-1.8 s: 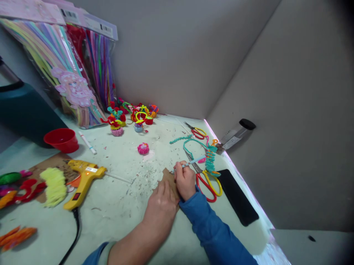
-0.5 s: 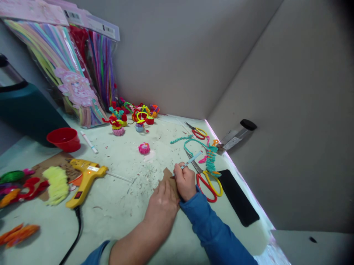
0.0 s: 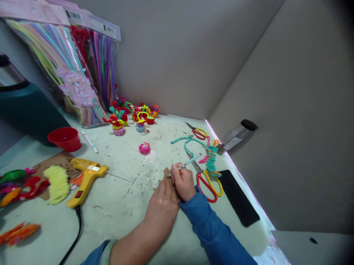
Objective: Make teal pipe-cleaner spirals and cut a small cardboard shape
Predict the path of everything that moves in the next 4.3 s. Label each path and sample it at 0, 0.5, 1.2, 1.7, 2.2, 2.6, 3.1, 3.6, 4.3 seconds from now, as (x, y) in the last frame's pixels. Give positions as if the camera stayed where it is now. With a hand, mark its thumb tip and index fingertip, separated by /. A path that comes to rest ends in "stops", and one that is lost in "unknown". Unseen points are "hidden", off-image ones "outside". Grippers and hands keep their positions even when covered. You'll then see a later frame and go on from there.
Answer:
light blue patterned pen: (186, 164) (191, 170) (187, 183) (165, 171) (144, 159) stops
brown cardboard sheet: (169, 183) (169, 183) (173, 201) (171, 162) (167, 154) (163, 146) (156, 143) (155, 145) (163, 149)
large red and yellow scissors: (204, 180) (204, 180) (204, 180) (199, 170) (200, 186) (201, 197) (182, 203) (176, 202) (176, 198)
left hand: (175, 196)/(174, 185) (174, 194)/(172, 190) (173, 197)/(168, 182) (162, 166)/(163, 168) (160, 168)/(161, 164) (154, 164)/(154, 162) (149, 163)/(148, 164) (152, 165)/(150, 166) (159, 171)/(158, 171)
right hand: (174, 166)/(173, 176) (183, 162)/(178, 160) (180, 165)/(174, 158) (204, 180)/(201, 178) (206, 194)/(203, 181) (199, 215)/(195, 192) (178, 215)/(173, 208) (169, 216)/(169, 208) (168, 208)/(170, 201)

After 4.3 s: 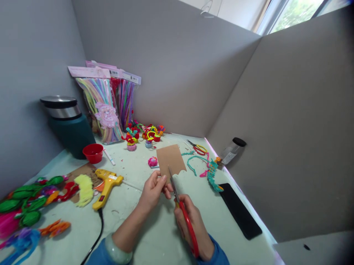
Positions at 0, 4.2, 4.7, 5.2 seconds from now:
brown cardboard sheet: (171, 160) (183, 182) (185, 189) (185, 191)
left hand: (168, 176)/(167, 178) (168, 179)/(163, 184) (168, 180)/(164, 185) (169, 179)/(167, 184)

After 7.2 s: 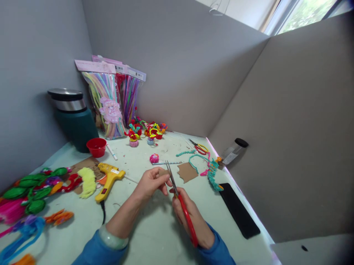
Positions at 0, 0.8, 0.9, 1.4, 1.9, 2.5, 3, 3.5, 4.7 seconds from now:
left hand: (170, 175)/(167, 179) (169, 174)/(166, 180) (169, 174)/(165, 180) (170, 177)/(166, 183) (169, 174)/(165, 182) (171, 180)/(168, 182) (169, 174)/(166, 179) (170, 178)/(166, 182) (171, 181)/(166, 187)
right hand: (175, 199)/(171, 192) (174, 199)/(171, 195) (174, 200)/(172, 195) (177, 202)/(174, 198) (177, 203)/(175, 201) (179, 203)/(176, 200) (177, 203)/(175, 201) (178, 204)/(175, 202) (178, 206)/(175, 204)

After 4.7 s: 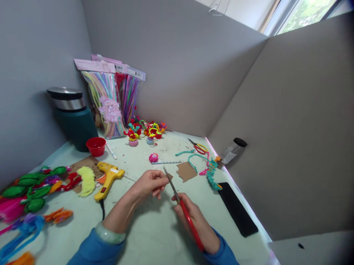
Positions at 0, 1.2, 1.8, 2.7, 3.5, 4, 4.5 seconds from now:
large red and yellow scissors: (181, 203) (183, 203) (182, 203) (183, 203) (191, 202) (195, 201) (186, 216)
left hand: (170, 180)/(165, 186) (169, 176)/(166, 181) (170, 179)/(167, 183) (170, 180)/(168, 183) (167, 175)/(168, 177) (167, 174)/(166, 175) (165, 170)/(162, 170)

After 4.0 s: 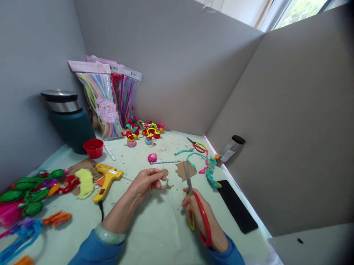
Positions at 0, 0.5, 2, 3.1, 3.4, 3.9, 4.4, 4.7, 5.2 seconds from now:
large red and yellow scissors: (194, 199) (185, 215) (182, 200) (176, 198) stops
right hand: (192, 195)/(185, 190) (186, 202)/(176, 213) (178, 199)/(174, 198) (171, 199)/(170, 201) (170, 199)/(169, 201) (173, 199)/(169, 199) stops

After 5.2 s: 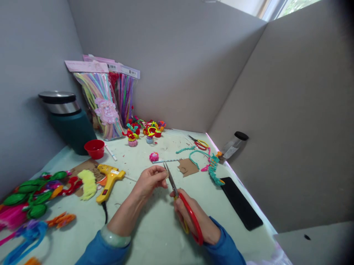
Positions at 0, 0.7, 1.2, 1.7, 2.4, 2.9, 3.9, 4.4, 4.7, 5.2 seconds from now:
large red and yellow scissors: (180, 198) (180, 198) (180, 198) (190, 196) (187, 196) (177, 196) stops
right hand: (177, 199)/(172, 200) (176, 199)/(172, 200) (176, 199)/(172, 200) (188, 198)/(184, 188) (183, 196)/(179, 192) (172, 197)/(170, 197) (170, 198)/(168, 196) (170, 196)/(169, 196) (170, 196)/(169, 197) (170, 196)/(171, 199)

